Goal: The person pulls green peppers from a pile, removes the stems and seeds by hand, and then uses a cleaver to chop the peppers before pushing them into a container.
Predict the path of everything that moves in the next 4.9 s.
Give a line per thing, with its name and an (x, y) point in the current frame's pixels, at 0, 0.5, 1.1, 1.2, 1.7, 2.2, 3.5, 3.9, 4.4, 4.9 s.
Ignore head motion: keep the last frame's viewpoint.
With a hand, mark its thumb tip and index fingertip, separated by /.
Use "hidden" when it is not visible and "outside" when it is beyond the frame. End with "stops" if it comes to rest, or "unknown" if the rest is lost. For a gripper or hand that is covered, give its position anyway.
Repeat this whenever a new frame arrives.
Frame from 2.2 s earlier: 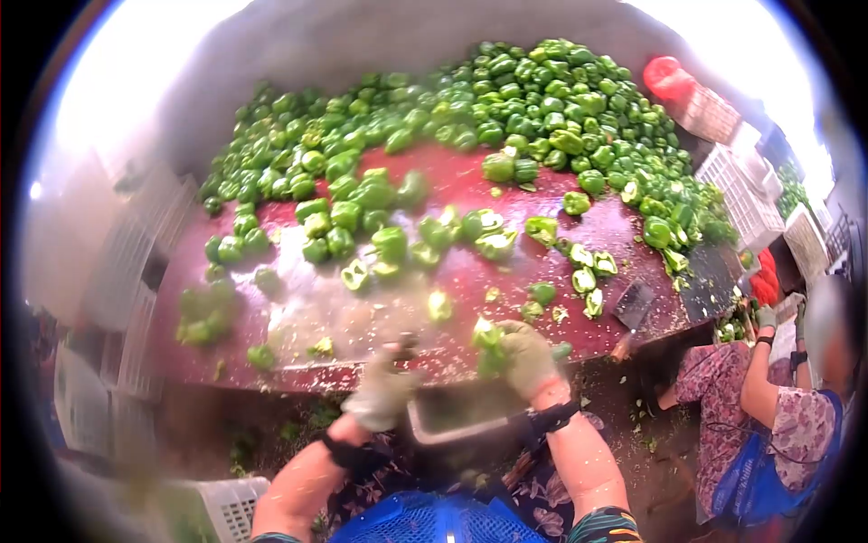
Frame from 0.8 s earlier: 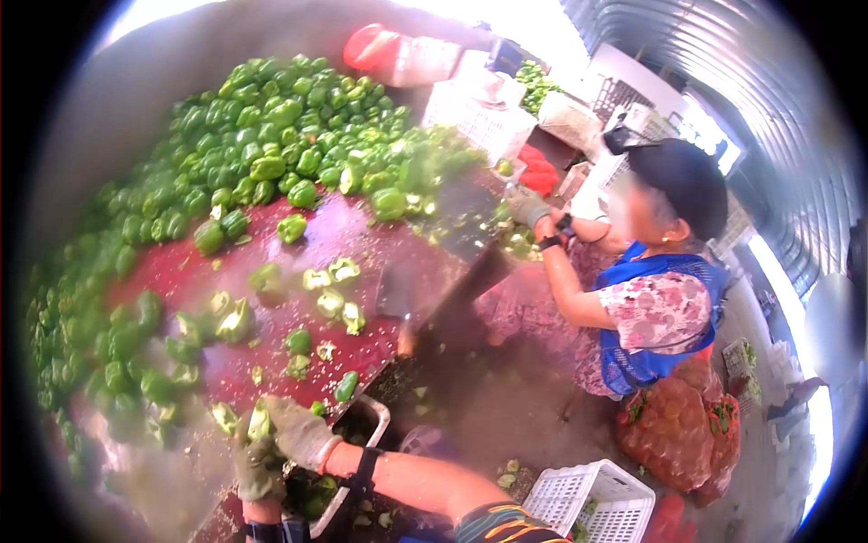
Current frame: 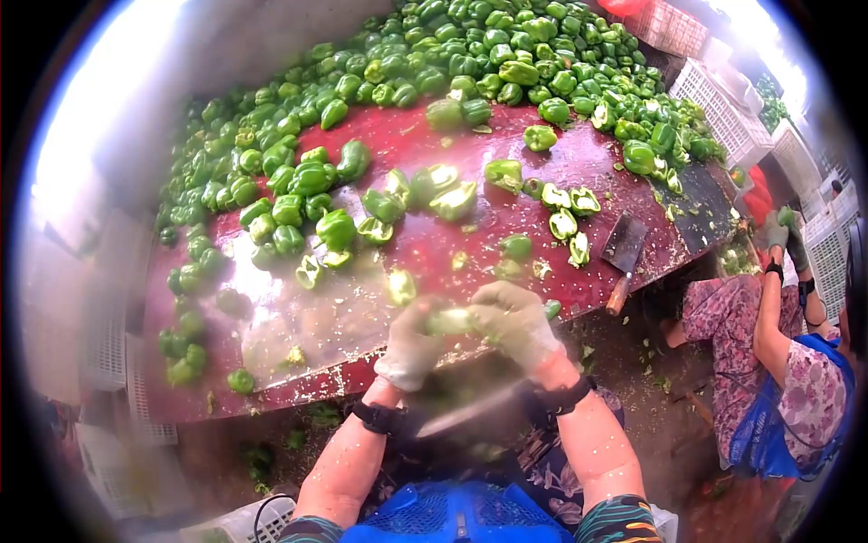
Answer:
green pepper piece: (450, 322) (434, 330) (434, 340) (433, 342) (427, 345) (405, 337) hidden hidden hidden hidden
small pale pepper piece: (401, 286) (401, 286) (401, 286) (401, 286) (401, 286) (401, 286) (391, 358) (414, 364) (427, 365) (350, 345)
left hand: (439, 335)/(448, 302) (445, 344)/(449, 314) (442, 346)/(447, 319) (442, 346)/(446, 318) (429, 345)/(438, 320) (407, 340)/(405, 304) (382, 347)/(390, 339) (417, 370)/(423, 346) (408, 375)/(411, 359) (337, 332)/(335, 312)
right hand: (474, 309)/(473, 304) (449, 346)/(440, 326) (443, 347)/(446, 342) (445, 348)/(442, 341) (443, 350)/(440, 343) (464, 337)/(461, 333) (403, 340)/(403, 330) (410, 350)/(422, 336) (433, 322)/(431, 323) (376, 247)/(375, 232)

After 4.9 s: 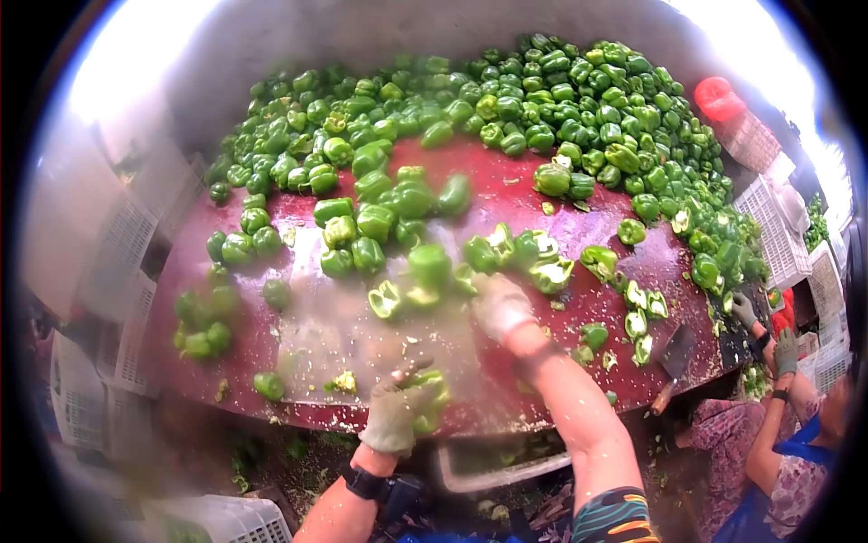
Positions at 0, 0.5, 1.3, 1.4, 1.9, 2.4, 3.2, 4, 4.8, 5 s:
cut green pepper piece: (468, 280) (487, 347) (478, 406) (474, 402) (467, 409) (434, 388) (171, 520) hidden hidden hidden
green pepper half: (480, 254) (480, 254) (480, 254) (480, 254) (480, 254) (468, 256) (550, 367) (498, 436) (481, 453) (480, 453)
green pepper half: (502, 243) (502, 243) (502, 243) (502, 243) (502, 243) (499, 243) (551, 399) (510, 410) (526, 415) (526, 415)
left hand: (434, 388)/(431, 363) (426, 377)/(425, 362) (482, 422)/(482, 414) (470, 411)/(476, 407) (450, 402)/(456, 381) (424, 394)/(422, 365) (169, 526)/(157, 516) (499, 436)/(508, 411) (496, 433)/(510, 424) (491, 428)/(505, 420)
right hand: (479, 303)/(479, 286) (480, 372)/(478, 363) (493, 439)/(492, 432) (504, 434)/(503, 428) (461, 385)/(463, 363) (463, 265)/(475, 252) (543, 396)/(552, 360) (504, 460)/(504, 443) (494, 476)/(494, 469) (495, 474)/(494, 467)

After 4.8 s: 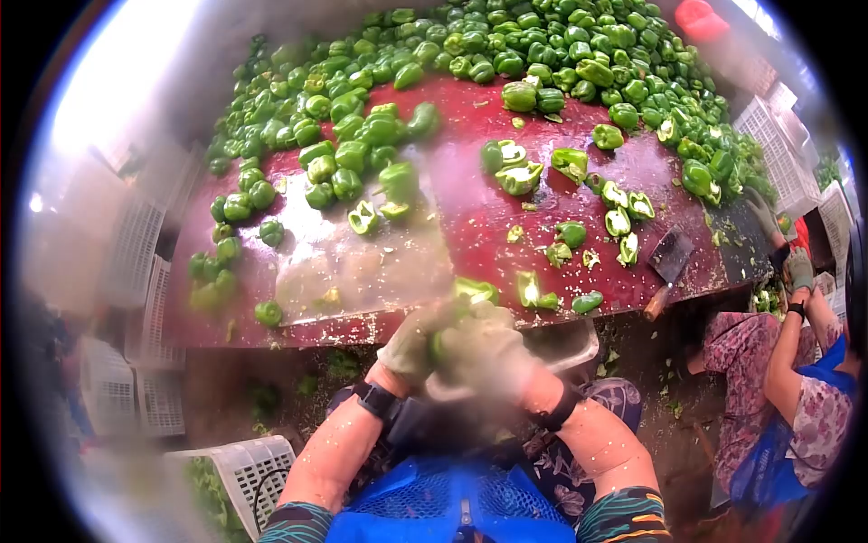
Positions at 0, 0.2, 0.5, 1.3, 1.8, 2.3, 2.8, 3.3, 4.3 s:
green pepper half: (443, 342) (444, 343) (442, 342) (410, 299) (442, 325) (432, 317) (451, 327) (424, 324) hidden
left hand: (450, 314)/(468, 309) (446, 310)/(464, 305) (447, 304)/(474, 301) (384, 284)/(410, 265) (439, 301)/(456, 295) (410, 308)/(435, 279) (455, 308)/(465, 286) (397, 303)/(427, 292) (169, 447)/(164, 447)
right hand: (452, 362)/(451, 354) (454, 361)/(452, 352) (455, 355)/(454, 346) (484, 327)/(481, 313) (456, 319)/(465, 304) (479, 319)/(484, 303) (464, 330)/(474, 308) (493, 336)/(496, 330) (477, 309)/(473, 306)

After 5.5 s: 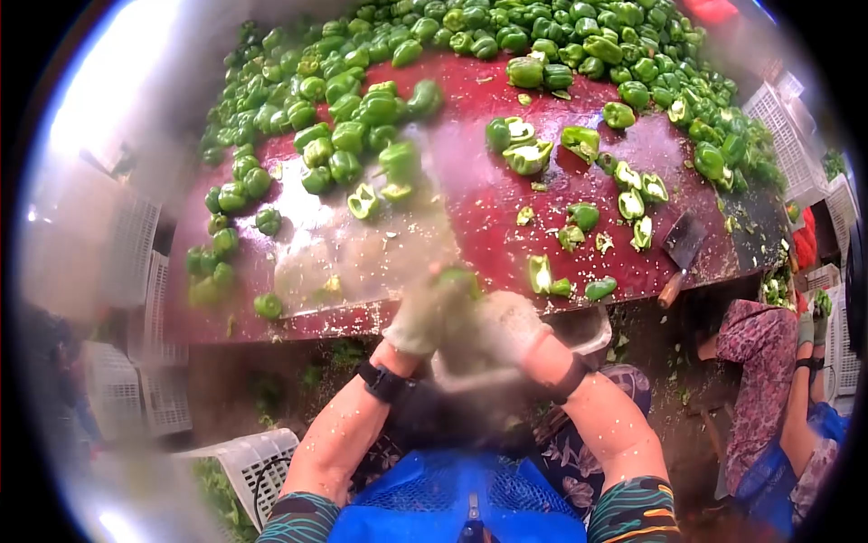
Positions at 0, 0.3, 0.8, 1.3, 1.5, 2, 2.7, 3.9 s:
green pepper half: (456, 291) (442, 285) (423, 279) (464, 301) (451, 293) (466, 292) (315, 310) hidden
long green pepper half: (528, 157) (528, 157) (528, 157) (528, 157) (528, 157) (528, 157) (528, 157) (484, 228)
left hand: (456, 279)/(467, 274) (435, 275)/(443, 273) (378, 248)/(417, 243) (446, 265)/(474, 267) (433, 261)/(461, 264) (439, 265)/(473, 276) (312, 305)/(315, 292) (298, 288)/(297, 261)
right hand: (468, 324)/(458, 307) (452, 314)/(443, 296) (493, 306)/(496, 290) (479, 286)/(483, 281) (486, 282)/(483, 282) (464, 341)/(473, 328) (485, 278)/(489, 251) (467, 250)/(468, 243)

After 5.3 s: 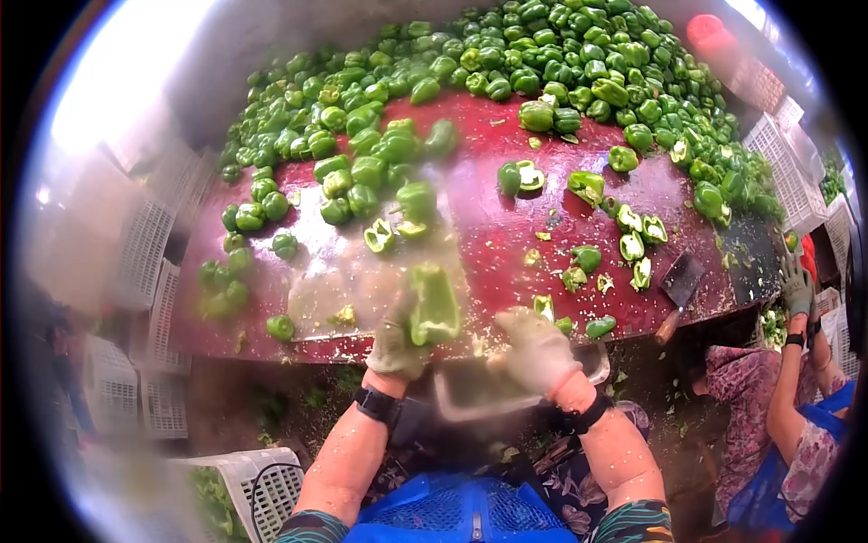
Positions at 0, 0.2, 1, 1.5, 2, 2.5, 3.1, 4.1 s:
long green pepper half: (434, 304) (446, 304) (458, 336) (453, 318) (349, 374) hidden hidden hidden
large green bell pepper: (416, 201) (416, 201) (416, 201) (416, 201) (416, 201) (416, 201) hidden (465, 274)
left hand: (408, 290)/(430, 279) (430, 300)/(432, 272) (441, 301)/(469, 293) (453, 303)/(473, 290) (367, 343)/(365, 302) (192, 488)/(177, 482) (441, 199)/(425, 175) (459, 261)/(466, 247)
right hand: (503, 347)/(503, 323) (496, 320)/(502, 292) (475, 327)/(474, 312) (492, 298)/(497, 280) (415, 344)/(417, 305) (524, 303)/(525, 291) (519, 316)/(517, 299) (657, 297)/(675, 289)

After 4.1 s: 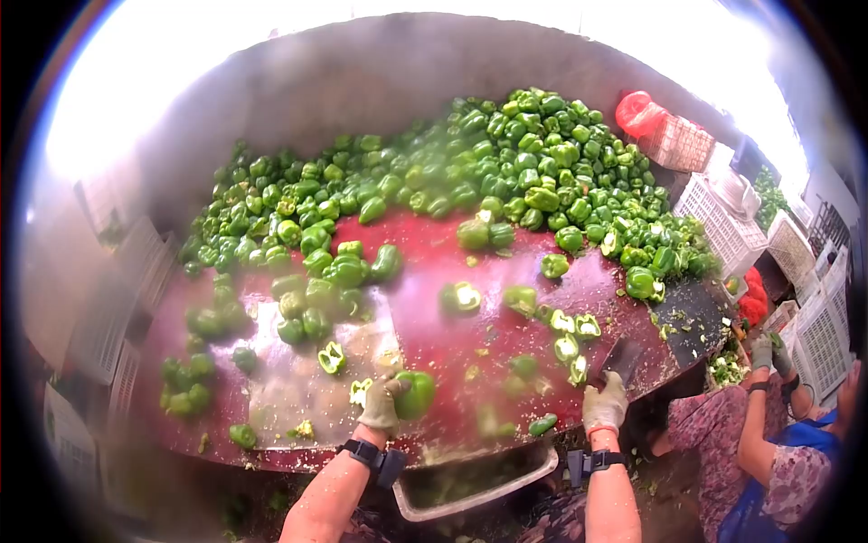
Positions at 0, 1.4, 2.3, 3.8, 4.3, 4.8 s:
cleaver with wooden handle: (620, 362) (410, 375) (462, 340) hidden (504, 227) (513, 200)
large green bell pepper: (412, 394) (414, 382) (431, 378) stops
dark green bell pepper: (385, 263) (385, 263) (385, 263) (385, 318) (417, 293) (417, 293)
left hand: (405, 383)/(412, 370) (401, 390)/(396, 376) (335, 267)/(324, 254) (344, 332)/(354, 315) (403, 253)/(399, 239) (403, 257)/(380, 243)
right hand: (592, 389)/(609, 377) (436, 427)/(448, 387) (472, 378)/(471, 358) (444, 294)/(428, 274) (513, 253)/(513, 239) (516, 215)/(515, 205)

